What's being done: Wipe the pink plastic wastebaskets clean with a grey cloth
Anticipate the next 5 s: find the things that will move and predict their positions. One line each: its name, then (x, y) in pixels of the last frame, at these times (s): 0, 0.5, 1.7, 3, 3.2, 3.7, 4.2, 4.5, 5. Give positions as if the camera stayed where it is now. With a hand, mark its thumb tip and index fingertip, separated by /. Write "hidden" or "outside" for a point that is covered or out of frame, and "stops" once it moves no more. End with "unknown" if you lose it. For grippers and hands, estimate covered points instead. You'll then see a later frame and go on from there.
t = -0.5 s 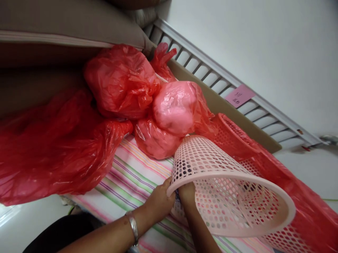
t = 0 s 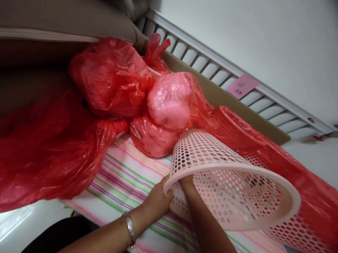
light pink perforated wastebasket: (224, 181) (228, 186) (222, 184) (223, 185) (223, 185) (221, 185) (223, 184) (222, 187) (207, 192)
grey cloth: hidden hidden hidden hidden hidden (182, 187) (183, 187) (183, 188) (195, 218)
left hand: (171, 191)/(176, 173) (176, 199)/(178, 176) (166, 188)/(173, 167) (166, 191)/(172, 168) (166, 192)/(173, 169) (167, 190)/(174, 170) (167, 191)/(172, 169) (166, 193)/(175, 172) (168, 209)/(163, 186)

